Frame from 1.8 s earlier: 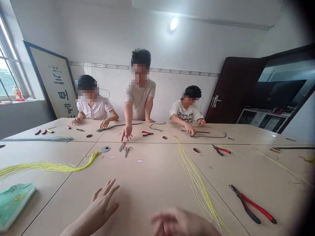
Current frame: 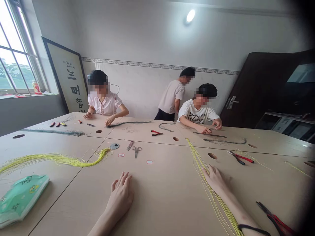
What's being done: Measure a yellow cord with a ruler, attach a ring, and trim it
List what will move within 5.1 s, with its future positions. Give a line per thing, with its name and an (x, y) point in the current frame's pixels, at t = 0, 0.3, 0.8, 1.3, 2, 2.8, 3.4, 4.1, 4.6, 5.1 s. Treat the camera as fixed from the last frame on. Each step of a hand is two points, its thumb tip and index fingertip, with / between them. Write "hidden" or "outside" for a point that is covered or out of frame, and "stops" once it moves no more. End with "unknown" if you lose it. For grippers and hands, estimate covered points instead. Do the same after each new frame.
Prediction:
small silver scissors: (137, 151) (137, 151) (137, 153) (144, 174) (181, 175) (186, 185) (192, 188) (187, 191) (188, 196) (188, 196)
left hand: (133, 188)/(133, 178) (133, 189)/(133, 177) (132, 191)/(133, 177) (132, 189)/(132, 178) (127, 184)/(130, 178) (127, 185)/(131, 180) (127, 187)/(131, 180) (127, 188)/(132, 181) (126, 184)/(129, 180) (126, 184)/(130, 180)
right hand: (204, 170)/(207, 167) (159, 161)/(158, 157) (137, 155)/(137, 153) (142, 173)/(144, 176) (179, 174)/(176, 172) (183, 178)/(171, 179) (188, 181)/(179, 193) (186, 191)/(177, 201) (179, 196)/(170, 192) (179, 199)/(169, 192)

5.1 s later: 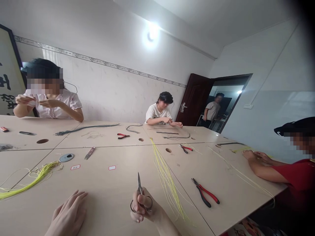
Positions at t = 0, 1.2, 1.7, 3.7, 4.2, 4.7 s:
small silver scissors: (140, 193) (136, 195) (137, 196) hidden hidden (127, 184)
left hand: (78, 203)/(85, 196) (82, 209)/(87, 197) (81, 209)/(86, 198) (86, 207)/(85, 198) (89, 210)/(88, 199) (92, 209)/(91, 198)
right hand: (132, 199)/(124, 195) (129, 201)/(122, 205) (133, 200)/(134, 214) unknown

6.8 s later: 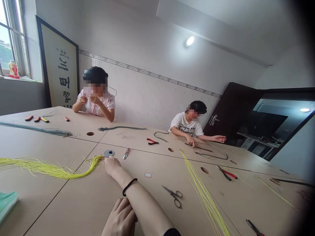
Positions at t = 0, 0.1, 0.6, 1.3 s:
left hand: (137, 212)/(136, 222) (136, 212)/(136, 221) (131, 210)/(136, 218) (131, 211)/(137, 220)
right hand: (102, 167)/(104, 163) (102, 167)/(105, 163) (105, 161)/(108, 158) (104, 163)/(106, 163)

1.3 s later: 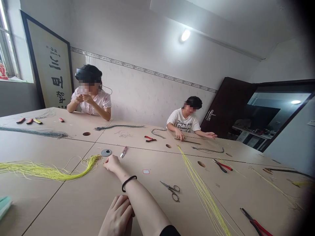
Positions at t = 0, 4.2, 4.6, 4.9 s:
steel ruler: (188, 141) hidden (240, 205) (239, 202)

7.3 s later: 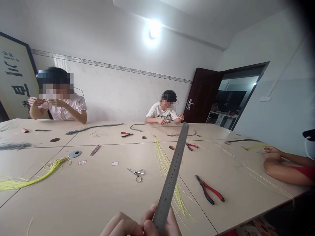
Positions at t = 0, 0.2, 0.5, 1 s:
steel ruler: hidden hidden (165, 181) (156, 185)

